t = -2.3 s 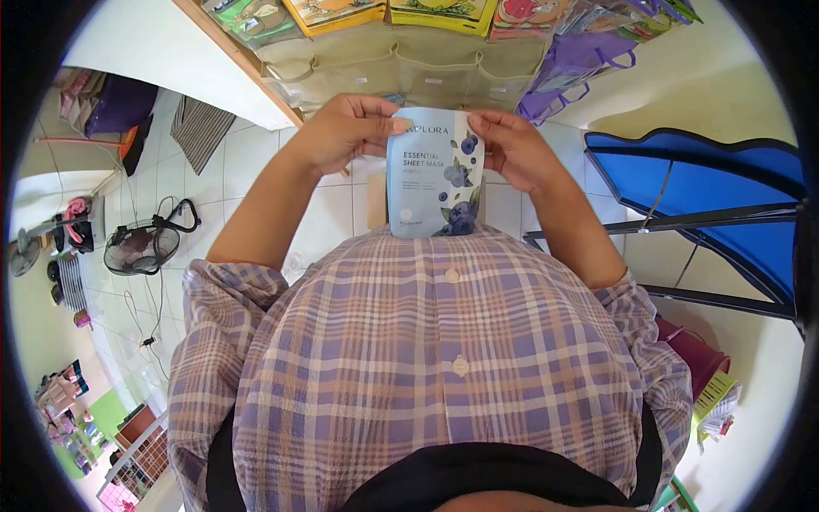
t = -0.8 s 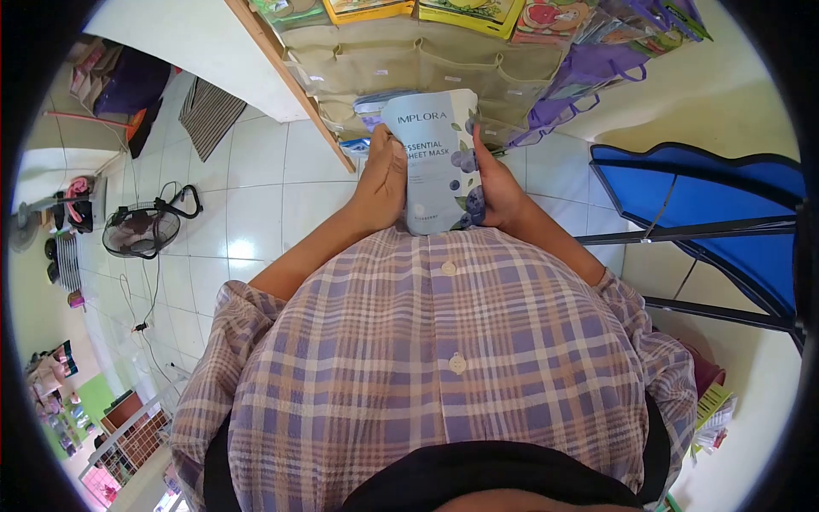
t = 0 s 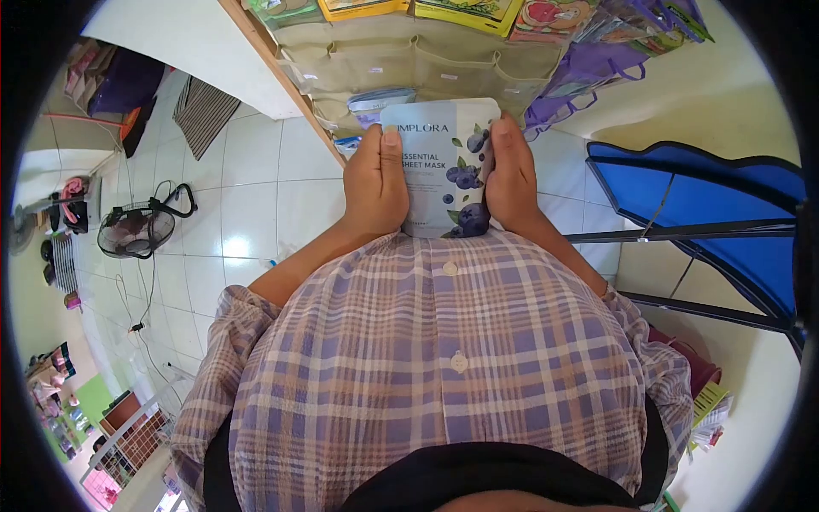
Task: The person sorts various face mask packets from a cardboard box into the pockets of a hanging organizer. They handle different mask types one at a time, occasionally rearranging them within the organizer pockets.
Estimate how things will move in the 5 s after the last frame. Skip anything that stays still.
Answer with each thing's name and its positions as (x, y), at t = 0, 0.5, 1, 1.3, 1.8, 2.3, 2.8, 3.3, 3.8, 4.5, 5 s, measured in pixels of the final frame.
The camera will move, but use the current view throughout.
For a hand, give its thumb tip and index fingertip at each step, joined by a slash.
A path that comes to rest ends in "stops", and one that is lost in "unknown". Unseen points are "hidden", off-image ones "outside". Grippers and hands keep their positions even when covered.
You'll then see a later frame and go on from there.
stack of light blue Implora blueberry sheet mask packets: (443, 168) (442, 171) (448, 169) (447, 175) (447, 171) (451, 164) (426, 186) (423, 206) (431, 196) (429, 174) (393, 20)
left hand: (390, 133)/(401, 144) (401, 127)/(401, 92) (409, 120)/(412, 124) (401, 132)/(409, 148) (409, 145)/(416, 161) (427, 171)/(434, 166) (402, 205)/(494, 91) (385, 215)/(468, 155) (400, 182)/(457, 133) (399, 154)/(423, 132) outside
right hand: (499, 121)/(470, 115) (489, 116)/(470, 98) (499, 118)/(487, 112) (493, 157)/(483, 163) (497, 152)/(467, 158) (498, 118)/(465, 127) (440, 122)/(414, 129) (438, 147)/(411, 153) (421, 136)/(389, 144) (451, 120)/(405, 142) (448, 73)/(457, 46)

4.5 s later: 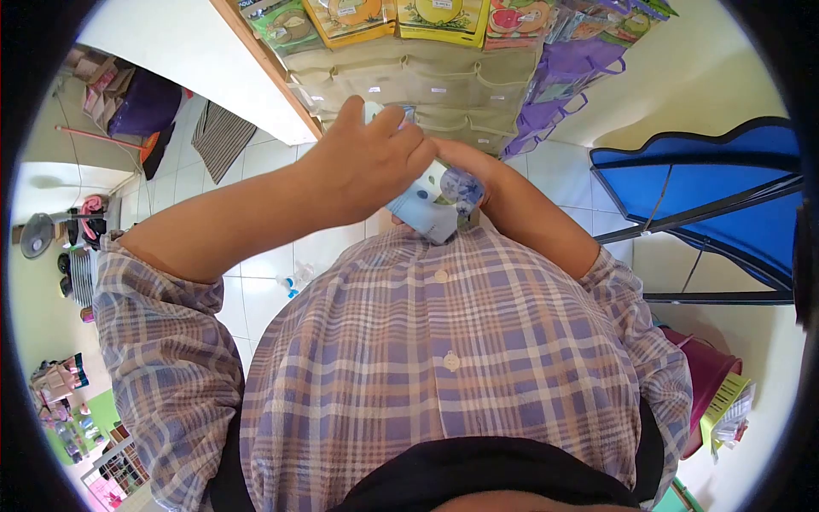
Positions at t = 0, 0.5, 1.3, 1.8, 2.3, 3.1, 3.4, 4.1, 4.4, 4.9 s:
stack of light blue Implora blueberry sheet mask packets: (429, 189) (384, 46) (417, 60) (437, 70) (453, 64) (450, 80) stops
left hand: (391, 166)/(411, 143) (357, 26)/(367, 7) (401, 47)/(424, 37) (408, 44)/(477, 37) (417, 41)/(416, 24) (414, 77)/(432, 48) (410, 85)/(434, 53) (400, 227)/(405, 219) (413, 280)/(413, 265) (412, 295)/(418, 277)
right hand: (428, 126)/(395, 153) (434, 89)/(439, 63) (451, 89)/(454, 69) (461, 82)/(470, 70) (486, 79)/(490, 69) (485, 74)/(477, 57) (476, 84)/(471, 54) (458, 194)/(463, 190) (461, 240)/(468, 230) (460, 240)/(459, 226)

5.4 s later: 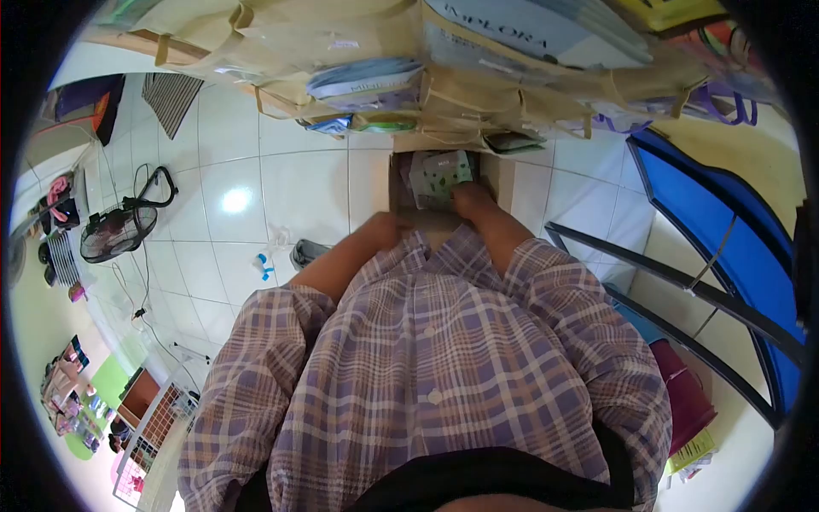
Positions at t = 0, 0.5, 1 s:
green face mask packet: hidden (420, 191) (431, 214)
left hand: (404, 233)/(408, 227) (434, 206)/(412, 213) (420, 214)/(417, 212)
right hand: (458, 205)/(454, 199) (432, 217)/(439, 202) (439, 222)/(434, 209)

